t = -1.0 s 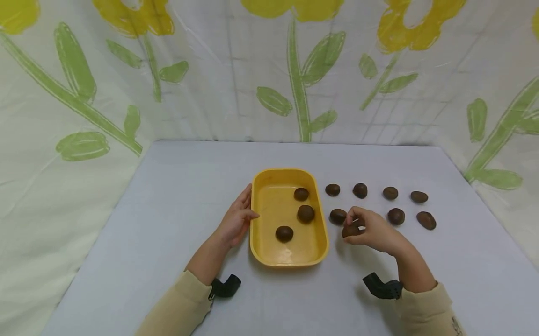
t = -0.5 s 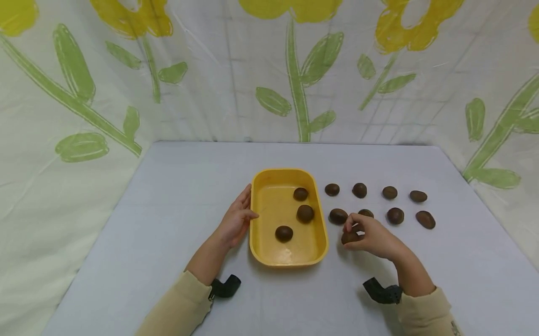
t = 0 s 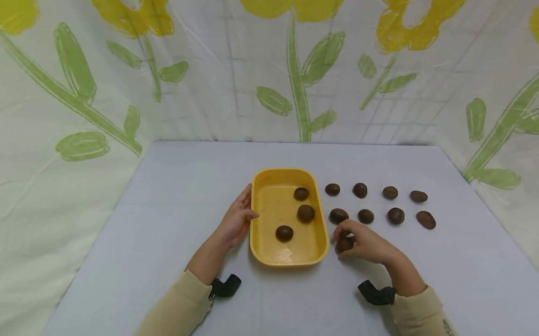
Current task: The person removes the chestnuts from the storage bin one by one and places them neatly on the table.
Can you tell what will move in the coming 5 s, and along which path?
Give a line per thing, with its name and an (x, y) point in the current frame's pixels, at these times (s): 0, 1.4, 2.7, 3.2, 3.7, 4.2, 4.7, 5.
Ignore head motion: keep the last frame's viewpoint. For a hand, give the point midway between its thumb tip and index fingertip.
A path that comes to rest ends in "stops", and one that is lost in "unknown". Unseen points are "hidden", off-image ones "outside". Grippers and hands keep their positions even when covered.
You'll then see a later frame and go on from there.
brown chestnut: (284, 233) (284, 233) (284, 233) (284, 234) (281, 224) (296, 212) (331, 209) (359, 217)
right hand: (334, 249) (335, 212) (273, 223) (275, 236) (274, 227) (288, 216) (323, 210) (350, 218)

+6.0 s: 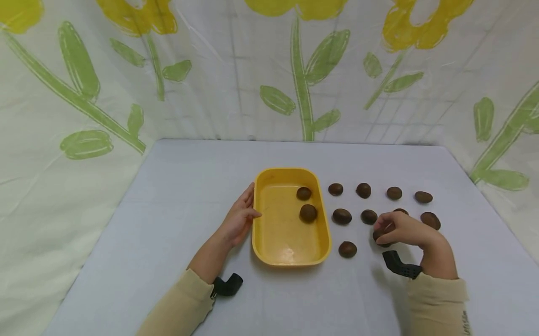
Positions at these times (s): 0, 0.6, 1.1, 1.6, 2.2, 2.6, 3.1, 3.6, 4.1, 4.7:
brown chestnut: (304, 193) (304, 193) (304, 193) (304, 193) (304, 193) (304, 193) (304, 193) (302, 194) (286, 197) (283, 197)
right hand: (372, 237) (369, 243) (373, 241) (377, 231) (359, 205) (330, 188) (296, 183) (292, 188) (279, 204) (276, 198)

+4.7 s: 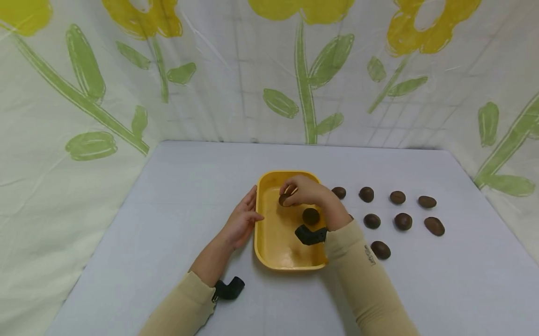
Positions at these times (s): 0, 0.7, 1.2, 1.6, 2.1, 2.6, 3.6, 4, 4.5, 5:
brown chestnut: (286, 200) (318, 198) (362, 204) (394, 220) (420, 242) (410, 251) stops
right hand: (279, 200) (311, 199) (357, 205) (390, 219) (415, 240) (402, 249) (406, 244) (402, 234) (365, 207) (321, 197)

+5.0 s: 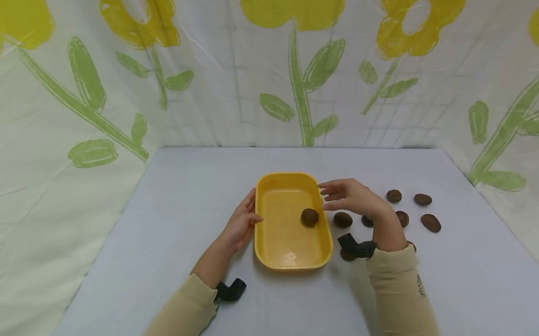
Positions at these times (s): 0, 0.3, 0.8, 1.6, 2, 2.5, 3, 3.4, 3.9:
brown chestnut: (309, 217) (309, 217) (309, 217) (290, 219) (284, 218) (294, 216) (324, 213) (362, 214) (404, 223)
right hand: (318, 196) (304, 197) (292, 204) (283, 222) (277, 219) (287, 218) (316, 214) (355, 213) (399, 223)

